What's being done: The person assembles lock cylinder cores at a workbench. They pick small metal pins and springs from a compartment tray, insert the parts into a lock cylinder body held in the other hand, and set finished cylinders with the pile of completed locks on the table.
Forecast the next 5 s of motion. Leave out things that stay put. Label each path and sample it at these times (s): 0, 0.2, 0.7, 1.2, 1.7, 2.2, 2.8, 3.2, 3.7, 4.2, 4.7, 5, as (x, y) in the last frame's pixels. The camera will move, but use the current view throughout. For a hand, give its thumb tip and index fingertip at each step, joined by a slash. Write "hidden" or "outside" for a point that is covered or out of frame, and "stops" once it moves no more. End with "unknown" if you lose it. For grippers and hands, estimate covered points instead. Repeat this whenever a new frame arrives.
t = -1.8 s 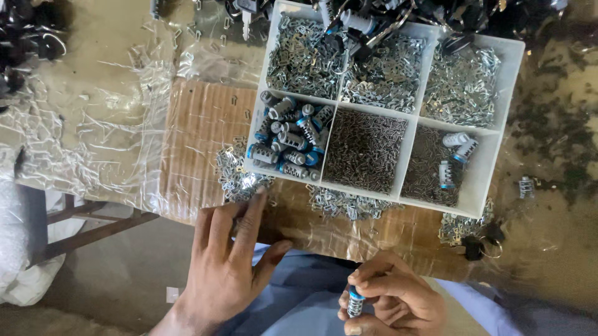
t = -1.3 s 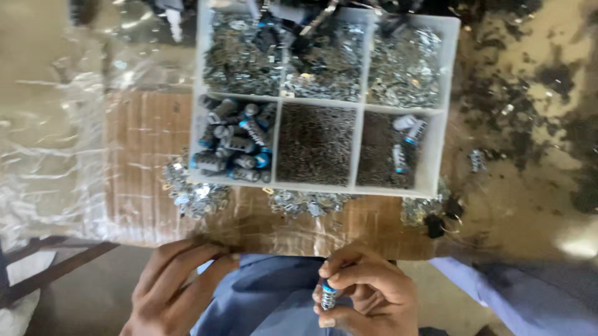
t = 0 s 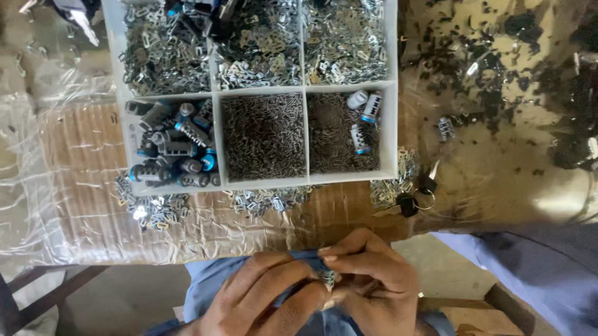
grey lock cylinder with blue cap: (328, 277) (307, 321) (352, 278) (340, 276) (328, 266) (325, 258) (461, 239) (331, 246) (310, 254) hidden hidden hidden
black-headed keys on a ring: (417, 195) (417, 195) (417, 195) (417, 195) (417, 195) (417, 195) (421, 185) (257, 239) (242, 256) hidden hidden hidden
left hand: (316, 309)/(309, 292) (304, 321)/(306, 296) (294, 260)/(296, 234) (284, 269)/(293, 246) (270, 249)/(273, 243) (310, 275)/(308, 268) (407, 234)/(422, 198) (278, 260)/(268, 247) (274, 267)/(263, 252) (232, 153)/(244, 118) (268, 133)/(259, 126) (257, 125)/(249, 112)
right hand: (330, 279)/(332, 260) (318, 333)/(308, 316) (349, 294)/(360, 264) (330, 292)/(344, 260) (320, 284)/(333, 250) (322, 279)/(335, 246) (459, 250)/(478, 238) (354, 257)/(361, 245) (327, 267)/(317, 250) (357, 155)/(366, 135) (336, 147)/(337, 132) (321, 146)/(323, 131)

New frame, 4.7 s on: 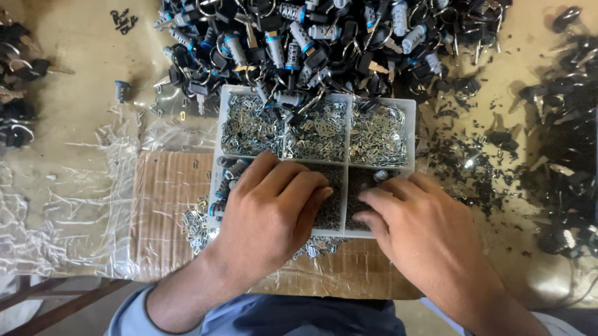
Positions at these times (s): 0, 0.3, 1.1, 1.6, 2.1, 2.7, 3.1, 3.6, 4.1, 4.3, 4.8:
grey lock cylinder with blue cap: hidden hidden (351, 197) (346, 203) (343, 205) (347, 202) (356, 187) (344, 197) (346, 197) (346, 201) (348, 210)
left hand: (320, 195)/(315, 189) (314, 188)/(312, 179) (332, 204)/(330, 189) (330, 207)/(327, 198) (332, 213)/(324, 206) (332, 214)/(329, 201) (326, 196)/(316, 190) (334, 205)/(325, 196) (325, 199)/(329, 186) (333, 207)/(331, 193) (334, 214)/(334, 201)
right hand: (367, 213)/(369, 201) (355, 210)/(357, 198) (363, 203)/(348, 174) (351, 212)/(351, 189) (351, 215)/(351, 194) (355, 206)/(354, 186) (366, 193)/(365, 174) (346, 213)/(351, 187) (347, 212)/(356, 183) (348, 215)/(357, 188) (338, 220)/(356, 201)

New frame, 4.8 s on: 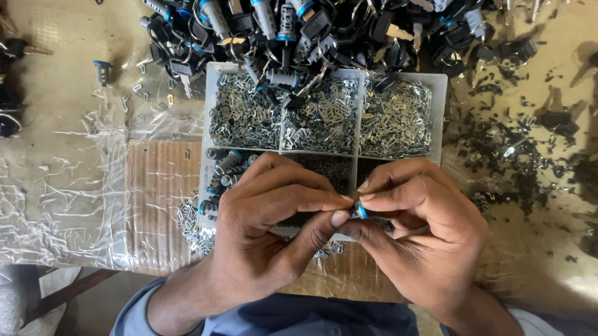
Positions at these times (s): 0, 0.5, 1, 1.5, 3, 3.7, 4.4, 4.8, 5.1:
grey lock cylinder with blue cap: (359, 211) (363, 183) (354, 200) (363, 188) (361, 187) (463, 258) (545, 315) (475, 297) (371, 328)
black-headed keys on a ring: hidden hidden hidden hidden hidden hidden (464, 266) (449, 274) (449, 274)
left hand: (341, 217)/(341, 203) (327, 193)/(316, 186) (333, 202)/(319, 192) (345, 188)/(332, 176) (305, 182)/(315, 182) (583, 100)/(590, 90) (429, 295)/(448, 280) (305, 294)/(313, 288) (258, 286)/(259, 273)
right hand: (347, 221)/(368, 201) (358, 204)/(378, 161) (357, 212)/(369, 192) (361, 202)/(376, 178) (350, 209)/(370, 164) outside (517, 323)/(578, 313) (457, 315)/(497, 295) outside/(384, 308)

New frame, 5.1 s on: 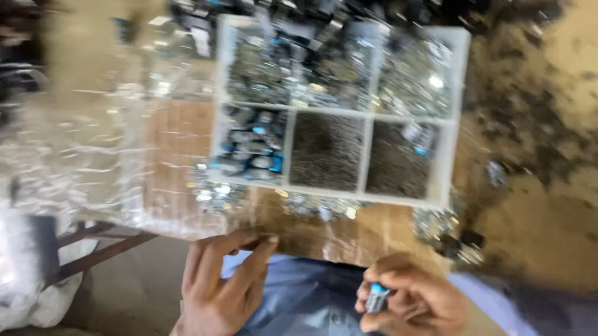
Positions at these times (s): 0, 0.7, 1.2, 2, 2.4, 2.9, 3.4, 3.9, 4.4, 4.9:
grey lock cylinder with blue cap: (377, 298) (343, 288) (332, 279) (352, 294) (347, 289) (329, 316) (335, 306) (333, 303) (369, 304) (319, 325)
left hand: (265, 253)/(266, 238) (259, 257)/(265, 245) (313, 307)/(323, 297) (297, 271)/(305, 245) (297, 280)/(300, 271) (314, 316)/(326, 297) (272, 228)/(247, 185) (263, 260)/(266, 247) (355, 309)/(352, 304) (301, 316)/(304, 294)
right hand: (374, 320)/(391, 278) (334, 307)/(351, 266) (336, 305)/(344, 284) (344, 314)/(362, 277) (340, 305)/(357, 271) (333, 317)/(337, 297) (328, 319)/(337, 289) (325, 318)/(337, 289) (361, 317)/(380, 286) (322, 328)/(322, 306)

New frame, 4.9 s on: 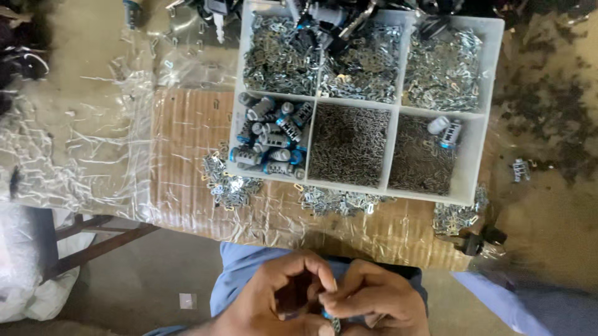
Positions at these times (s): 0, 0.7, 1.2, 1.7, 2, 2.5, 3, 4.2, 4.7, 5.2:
grey lock cylinder with blue cap: (332, 320) (360, 293) (370, 294) (370, 285) (368, 288) (374, 300) (383, 299) (434, 320) (390, 293) (524, 301)
left hand: (317, 312)/(320, 290) (274, 241)/(273, 232) (262, 262)/(264, 247) (335, 296)/(344, 281) (356, 306)/(358, 293) (312, 266)/(313, 252) (375, 303)/(377, 295) (375, 277)/(381, 250) (388, 321)/(387, 308) (468, 292)/(482, 261)
right hand: (334, 324)/(334, 301) (353, 310)/(369, 276) (364, 314)/(377, 281) (359, 301)/(377, 269) (361, 305)/(373, 277) (361, 318)/(381, 282) (380, 305)/(392, 279) (414, 331)/(441, 303) (387, 305)/(403, 283) (521, 299)/(540, 279)

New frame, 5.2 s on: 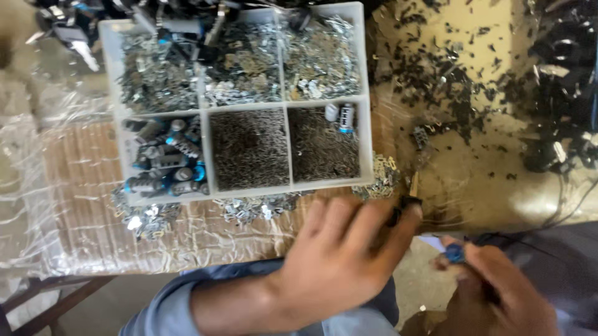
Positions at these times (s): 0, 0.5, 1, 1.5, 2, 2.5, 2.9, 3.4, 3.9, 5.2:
grey lock cylinder with blue cap: (454, 254) (304, 270) (295, 306) hidden hidden hidden hidden hidden hidden hidden
black-headed keys on a ring: (407, 205) (254, 254) (309, 284) hidden hidden hidden hidden hidden hidden hidden
grey lock cylinder with blue cap: (346, 118) (346, 118) (346, 118) (321, 124) (285, 133) (296, 138) (296, 149) (292, 151) (292, 154) (297, 132)
left hand: (394, 260)/(398, 229) (275, 261)/(272, 251) (300, 290)/(291, 282) (231, 162)/(232, 158) (243, 156)/(248, 135) (270, 159)/(263, 146) (270, 161)/(258, 144) (268, 156)/(249, 143) (275, 161)/(251, 153) (263, 150)/(252, 128)
right hand: (452, 252)/(462, 231) (315, 277)/(315, 261) (313, 312)/(313, 294) (333, 123)/(347, 108) (296, 128)/(294, 96) (303, 164)/(303, 111) (300, 164)/(300, 128) (297, 167)/(300, 131) (297, 171)/(297, 141) (299, 147)/(300, 109)

